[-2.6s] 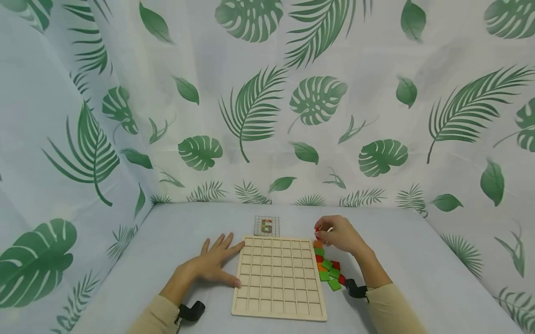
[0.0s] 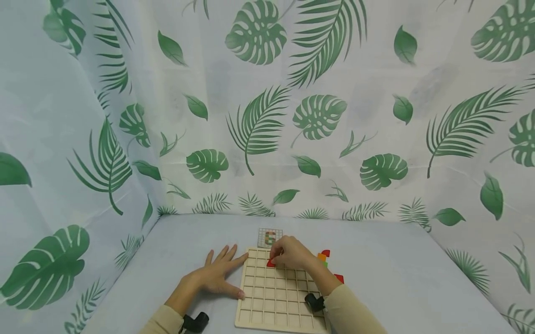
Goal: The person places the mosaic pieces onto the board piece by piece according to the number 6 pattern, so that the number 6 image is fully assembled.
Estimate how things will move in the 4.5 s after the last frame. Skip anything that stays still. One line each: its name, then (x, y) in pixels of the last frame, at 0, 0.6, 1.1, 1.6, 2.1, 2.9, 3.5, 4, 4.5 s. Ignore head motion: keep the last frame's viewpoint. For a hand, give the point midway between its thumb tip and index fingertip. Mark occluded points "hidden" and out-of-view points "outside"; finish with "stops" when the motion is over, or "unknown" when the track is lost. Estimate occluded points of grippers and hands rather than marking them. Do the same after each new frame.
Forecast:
orange square tile: (322, 257) (322, 257) (322, 257) (322, 257) (322, 257) (320, 256) (319, 255) (307, 249) (284, 243)
right hand: (279, 261) (282, 259) (306, 243) (317, 243) (326, 250) (327, 258) (325, 256) (313, 245) (292, 241)

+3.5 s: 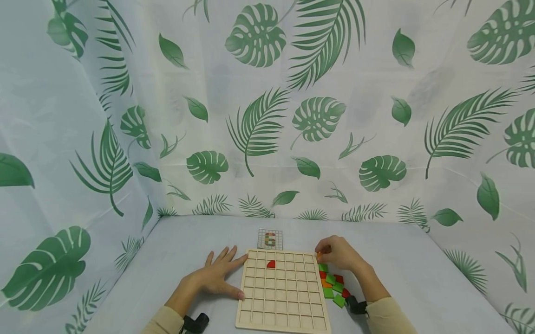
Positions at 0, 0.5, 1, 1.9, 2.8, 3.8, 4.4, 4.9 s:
orange square tile: (318, 255) (307, 250) (284, 244) (281, 256) (280, 264) stops
right hand: (325, 256) (313, 246) (291, 241) (289, 252) (289, 262) (296, 252) (317, 243) (326, 245)

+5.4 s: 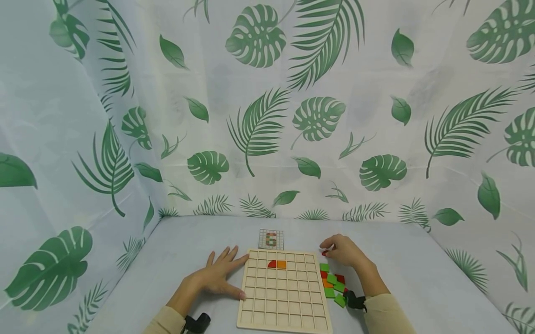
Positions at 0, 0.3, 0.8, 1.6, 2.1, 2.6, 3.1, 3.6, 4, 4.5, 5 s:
red quarter-circle tile: (325, 253) (325, 254) (326, 253) (316, 244) (304, 248) (294, 256) (293, 263) stops
right hand: (332, 250) (334, 253) (334, 255) (321, 244) (310, 244) (300, 253) (299, 258) (298, 260) (297, 263) (299, 261) (319, 255)

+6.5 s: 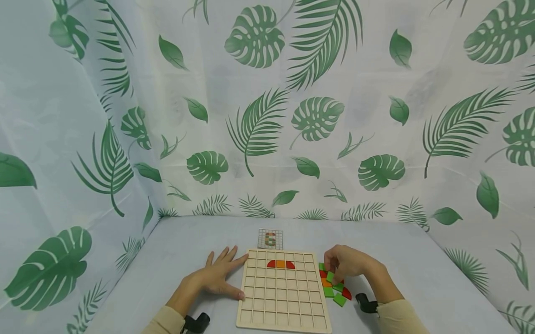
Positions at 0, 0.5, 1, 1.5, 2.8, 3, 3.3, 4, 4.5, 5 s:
green square tile: (330, 276) (325, 268) (308, 254) (296, 252) (273, 266) (271, 271) stops
right hand: (338, 277) (333, 265) (314, 251) (301, 250) (281, 264) (279, 268) stops

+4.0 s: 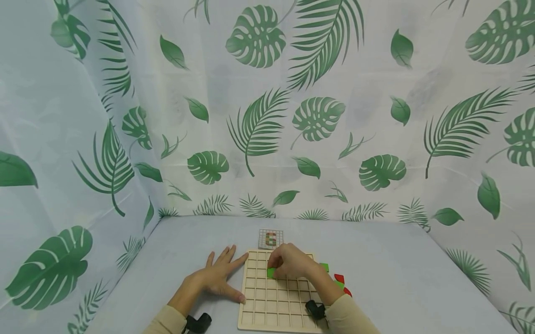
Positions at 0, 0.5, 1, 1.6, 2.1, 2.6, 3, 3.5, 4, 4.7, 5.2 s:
orange square tile: (327, 282) (327, 282) (327, 282) (327, 282) (327, 282) (327, 282) (327, 282) (326, 282) (326, 281) (314, 263) (282, 262)
right hand: (279, 272) (279, 272) (280, 270) (297, 260) (315, 261) (327, 270) (335, 281) (335, 282) (335, 281) (321, 265) (291, 260)

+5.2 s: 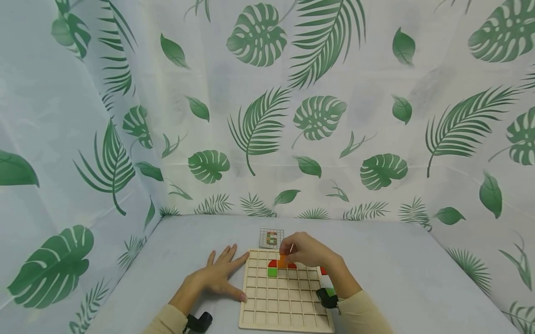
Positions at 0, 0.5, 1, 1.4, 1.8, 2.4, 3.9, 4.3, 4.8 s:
orange square tile: (283, 262) (274, 267) (274, 272) (272, 278) (272, 280) stops
right hand: (291, 259) (281, 265) (281, 271) (280, 277) (280, 278) (281, 281) (314, 257) (328, 257) (337, 261)

